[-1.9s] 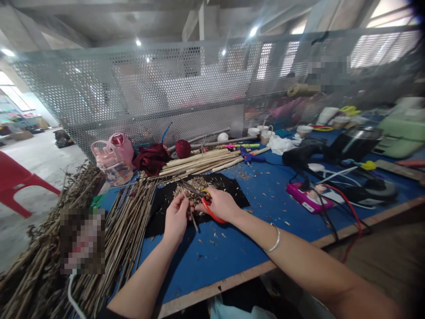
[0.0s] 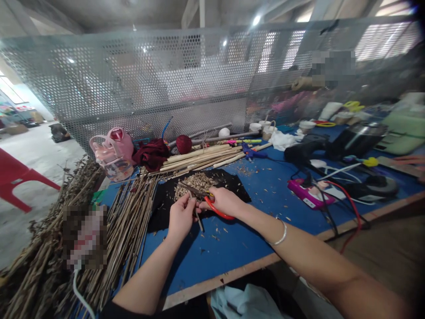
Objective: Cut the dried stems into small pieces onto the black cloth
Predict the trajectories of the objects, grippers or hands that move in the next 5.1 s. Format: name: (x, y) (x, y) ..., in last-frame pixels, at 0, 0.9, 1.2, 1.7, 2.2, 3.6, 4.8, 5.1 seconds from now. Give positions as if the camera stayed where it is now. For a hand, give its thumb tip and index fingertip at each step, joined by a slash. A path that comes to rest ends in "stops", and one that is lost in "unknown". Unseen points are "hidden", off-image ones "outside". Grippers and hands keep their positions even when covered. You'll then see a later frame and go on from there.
short dried stem: (199, 219) (197, 210) (197, 217) (195, 217) (195, 208) (196, 215) (195, 205) (196, 205)

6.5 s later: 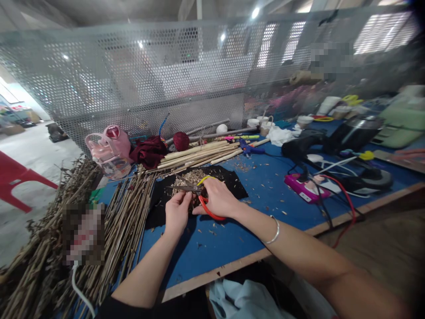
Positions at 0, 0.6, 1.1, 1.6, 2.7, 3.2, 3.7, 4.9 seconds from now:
right hand: (194, 211)/(202, 188) (192, 207)/(204, 196) (193, 201)/(205, 196) (193, 210)/(203, 193) (193, 206)/(205, 200) (193, 205)/(204, 194) (194, 214)/(203, 194) (191, 209)/(204, 199)

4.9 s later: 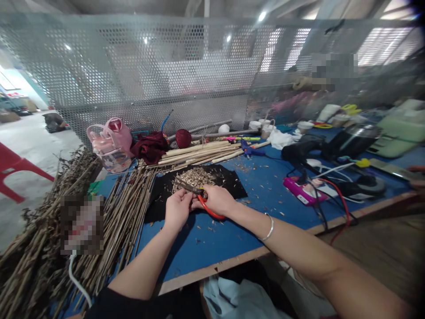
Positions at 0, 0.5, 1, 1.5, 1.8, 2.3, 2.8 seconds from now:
left hand: (195, 192)/(196, 194) (195, 190)/(192, 188) (194, 190)/(192, 190) (193, 190)/(188, 192) (191, 187)/(188, 188) (192, 188)/(191, 187) (195, 191)/(197, 192)
right hand: (192, 205)/(204, 196) (194, 201)/(206, 192) (194, 208)/(203, 192) (192, 204)/(204, 196) (195, 197)/(206, 194) (195, 203)/(206, 190) (192, 205)/(204, 192)

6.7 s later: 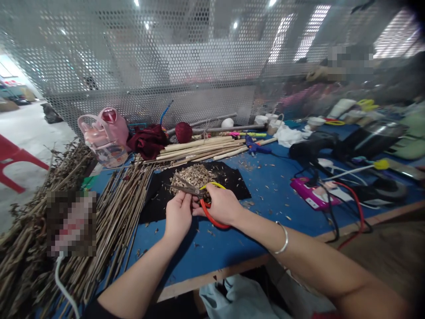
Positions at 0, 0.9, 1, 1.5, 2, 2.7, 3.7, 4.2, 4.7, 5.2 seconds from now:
scissors with red and yellow handles: (201, 195) (205, 182) (205, 181) (204, 190) (203, 191) (202, 194) stops
left hand: (192, 193)/(197, 199) (191, 188)/(187, 188) (193, 188)/(189, 191) (195, 190)/(195, 190) (197, 190)/(197, 193) (194, 190)/(194, 192) (191, 188)/(194, 192) (193, 190)/(196, 195) stops
right hand: (193, 211)/(205, 195) (197, 192)/(210, 189) (198, 192)/(209, 187) (198, 212)/(204, 188) (195, 213)/(205, 190) (193, 209)/(207, 197) (195, 206)/(208, 195) (194, 213)/(206, 192) (193, 207)/(206, 196) (194, 205)/(207, 198)

